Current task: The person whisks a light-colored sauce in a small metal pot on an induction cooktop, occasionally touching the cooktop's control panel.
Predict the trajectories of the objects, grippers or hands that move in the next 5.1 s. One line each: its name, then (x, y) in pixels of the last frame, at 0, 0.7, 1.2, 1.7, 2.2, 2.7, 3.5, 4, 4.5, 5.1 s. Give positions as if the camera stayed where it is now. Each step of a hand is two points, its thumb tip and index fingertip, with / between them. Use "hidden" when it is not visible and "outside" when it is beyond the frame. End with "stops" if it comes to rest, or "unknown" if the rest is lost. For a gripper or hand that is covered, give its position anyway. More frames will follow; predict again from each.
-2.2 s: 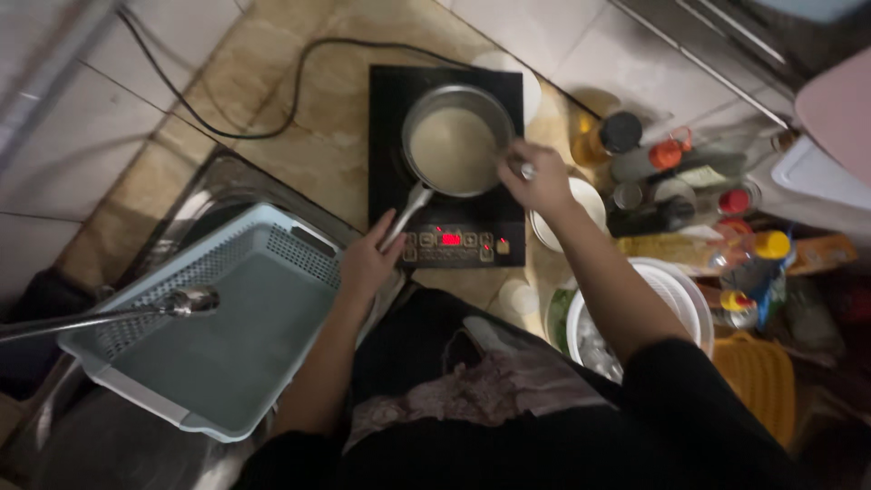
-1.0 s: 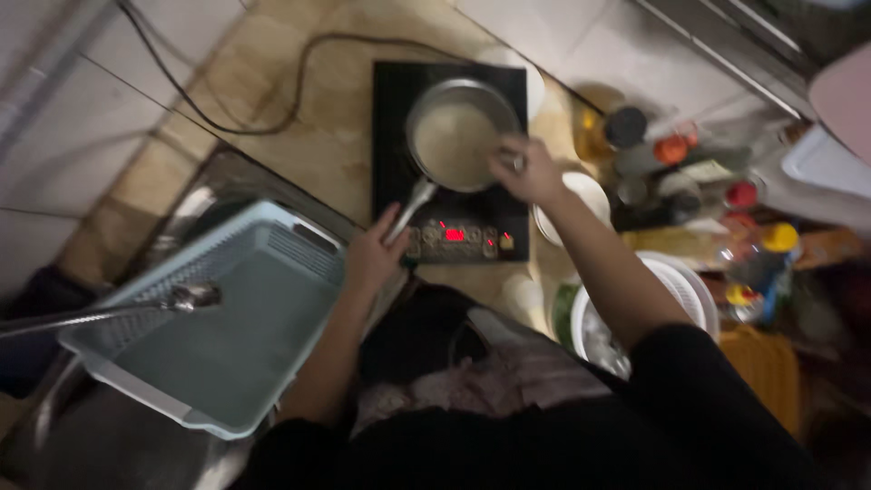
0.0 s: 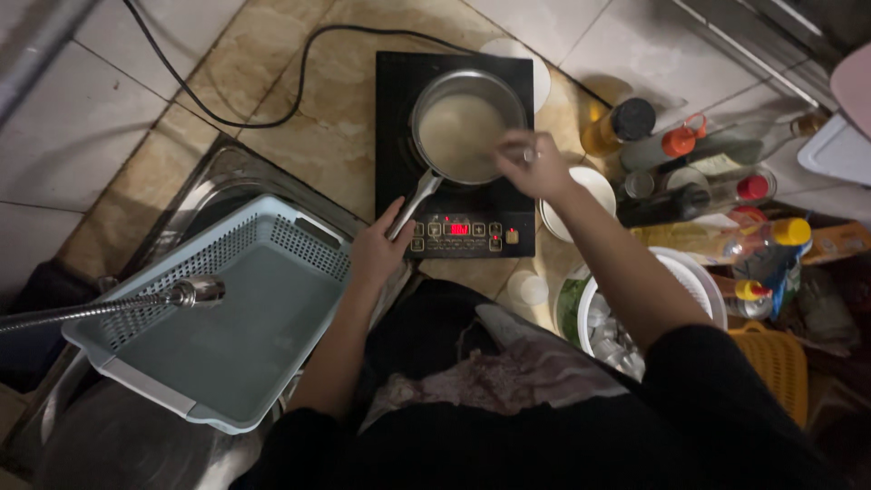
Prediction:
metal whisk: (508, 152) (509, 153) (513, 140) (522, 132) (503, 140) (517, 88) (502, 124) (488, 117) (495, 93) (516, 107)
right hand: (496, 151)/(500, 145) (499, 151)/(502, 142) (503, 144)/(505, 133) (512, 141)/(513, 135) (499, 143)/(500, 133) (502, 83)/(512, 82) (492, 129)/(498, 126) (475, 124)/(473, 125) (484, 95)/(486, 89) (506, 119)/(507, 108)

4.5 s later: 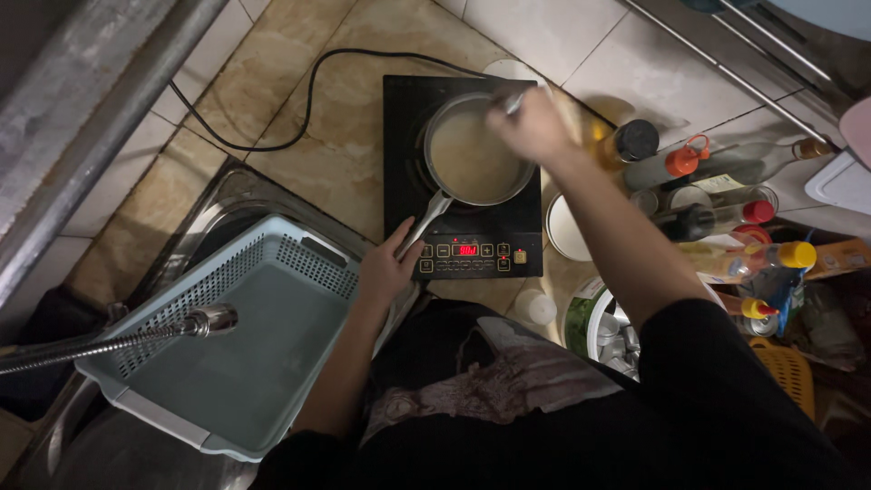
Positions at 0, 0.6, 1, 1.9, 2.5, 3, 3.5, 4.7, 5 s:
metal whisk: (501, 113) (520, 125) (516, 156) (524, 146) (527, 165) (520, 131) (517, 141) (529, 150) (527, 155)
right hand: (490, 115)/(491, 108) (511, 137)/(512, 126) (522, 142)/(519, 137) (531, 143)/(528, 140) (535, 161)/(533, 156) (514, 135)/(513, 128) (518, 133)/(511, 129) (533, 149)/(530, 143) (534, 148)/(530, 146)

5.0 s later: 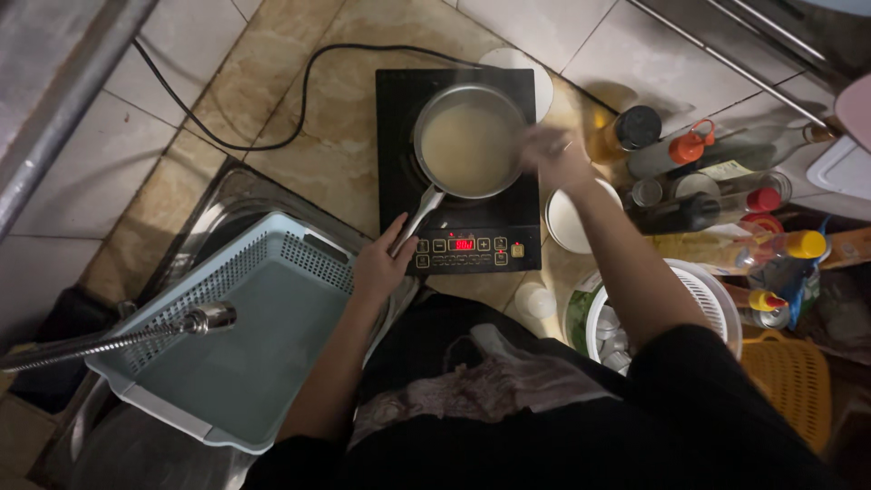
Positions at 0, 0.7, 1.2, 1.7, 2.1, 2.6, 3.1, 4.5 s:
metal whisk: (525, 151) (529, 135) (495, 139) (510, 124) (520, 124) (515, 148) (512, 157) (498, 144)
right hand: (531, 143)/(528, 142) (525, 141)/(525, 141) (493, 136)/(491, 130) (500, 127)/(505, 121) (511, 124)/(512, 119) (521, 140)/(520, 133) (524, 146)/(519, 140) (491, 149)/(488, 134)

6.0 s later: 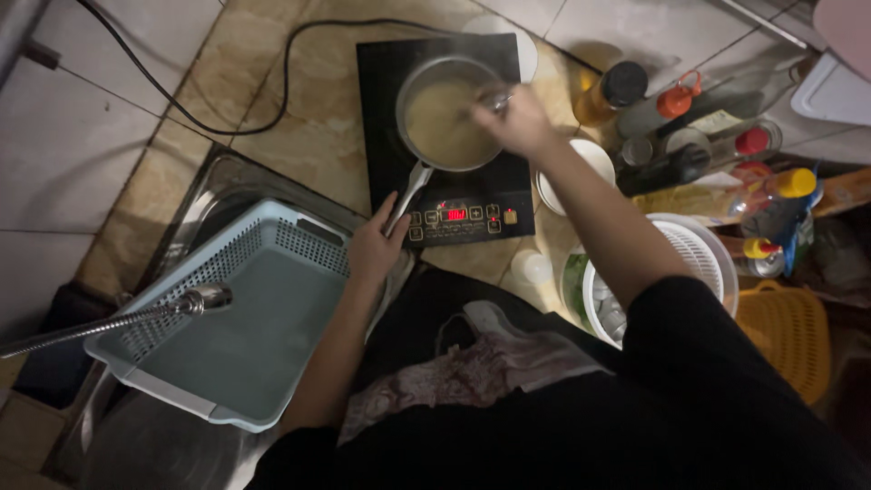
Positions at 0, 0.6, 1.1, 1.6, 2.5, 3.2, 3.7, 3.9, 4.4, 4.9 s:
metal whisk: (483, 108) (490, 109) (486, 120) (495, 131) (500, 120) (488, 129) (502, 113) (485, 98) (486, 107) (508, 102)
left hand: (407, 218)/(393, 193) (406, 222)/(391, 198) (406, 217)/(390, 192) (442, 256)/(434, 224) (425, 232)/(406, 204) (414, 206)/(397, 190) stops
right hand: (473, 112)/(477, 102) (482, 113)/(482, 104) (477, 125)/(476, 111) (483, 134)/(487, 122) (494, 118)/(496, 107) (481, 129)/(481, 122) (499, 113)/(498, 110) (474, 98)/(473, 90) (483, 98)/(483, 95) (503, 96)/(500, 99)

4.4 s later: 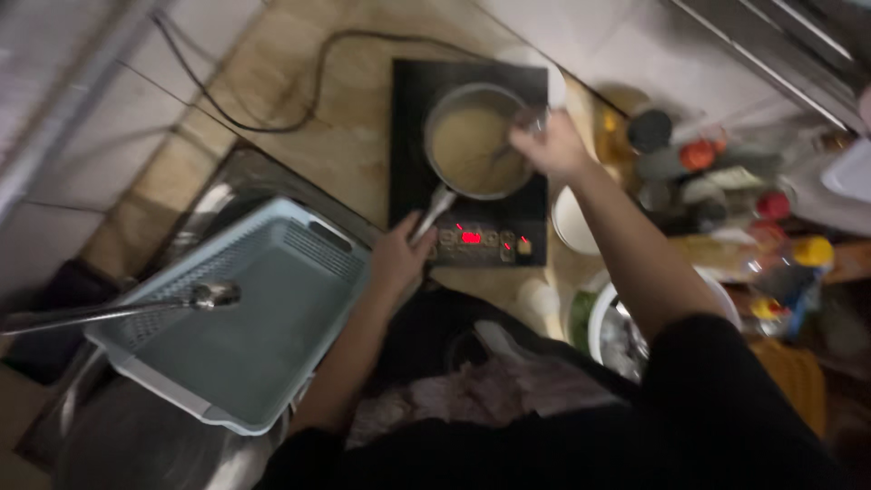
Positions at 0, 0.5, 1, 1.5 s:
metal whisk: (514, 142) (535, 138) (519, 150) (529, 115)
right hand: (513, 133)/(513, 129) (531, 132)/(527, 135) (515, 152)/(515, 142) (520, 111)/(527, 111)

